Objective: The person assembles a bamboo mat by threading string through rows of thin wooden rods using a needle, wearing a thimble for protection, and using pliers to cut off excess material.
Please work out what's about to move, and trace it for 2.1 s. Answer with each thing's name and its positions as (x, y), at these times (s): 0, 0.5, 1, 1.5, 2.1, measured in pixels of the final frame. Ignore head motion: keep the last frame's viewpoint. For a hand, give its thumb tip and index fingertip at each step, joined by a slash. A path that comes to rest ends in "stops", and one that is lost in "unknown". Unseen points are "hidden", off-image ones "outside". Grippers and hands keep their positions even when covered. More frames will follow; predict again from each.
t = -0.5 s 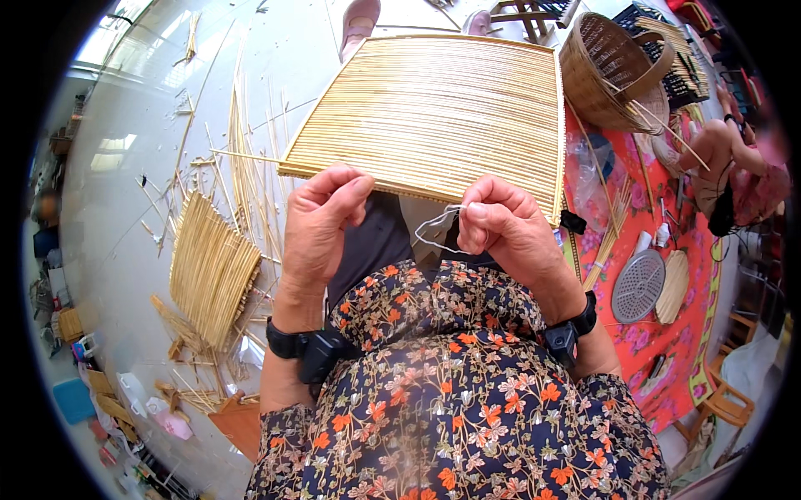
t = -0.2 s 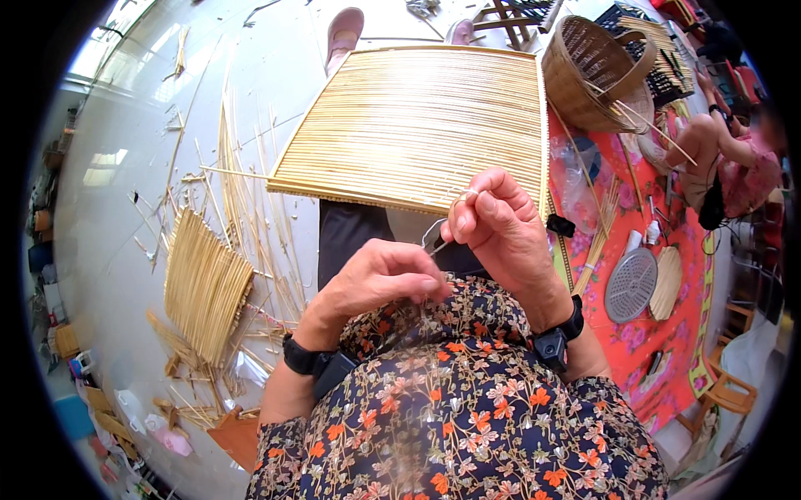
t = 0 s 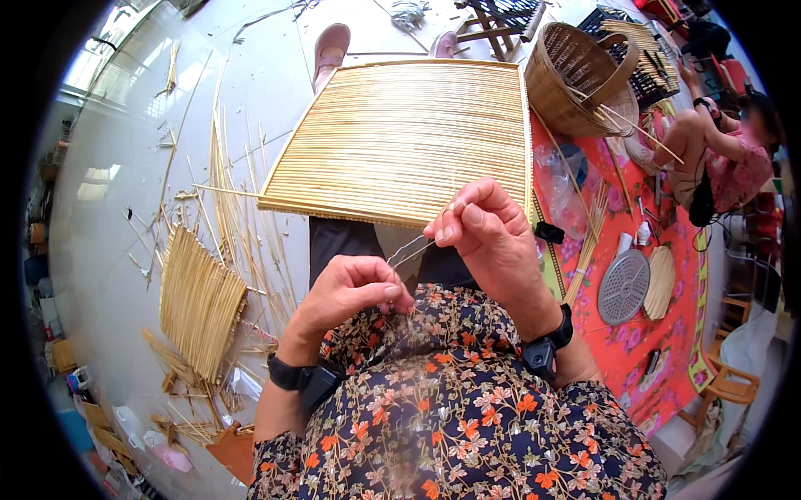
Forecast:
thin white string: (408, 251) (414, 255) (420, 256) (434, 344) (422, 340)
left hand: (396, 289)/(400, 295) (394, 297)/(398, 304) (393, 300)/(396, 306) (358, 274)/(360, 284) (361, 259)/(364, 269)
right hand: (473, 207)/(460, 202) (483, 209)/(470, 204) (478, 240)/(473, 241) outside outside

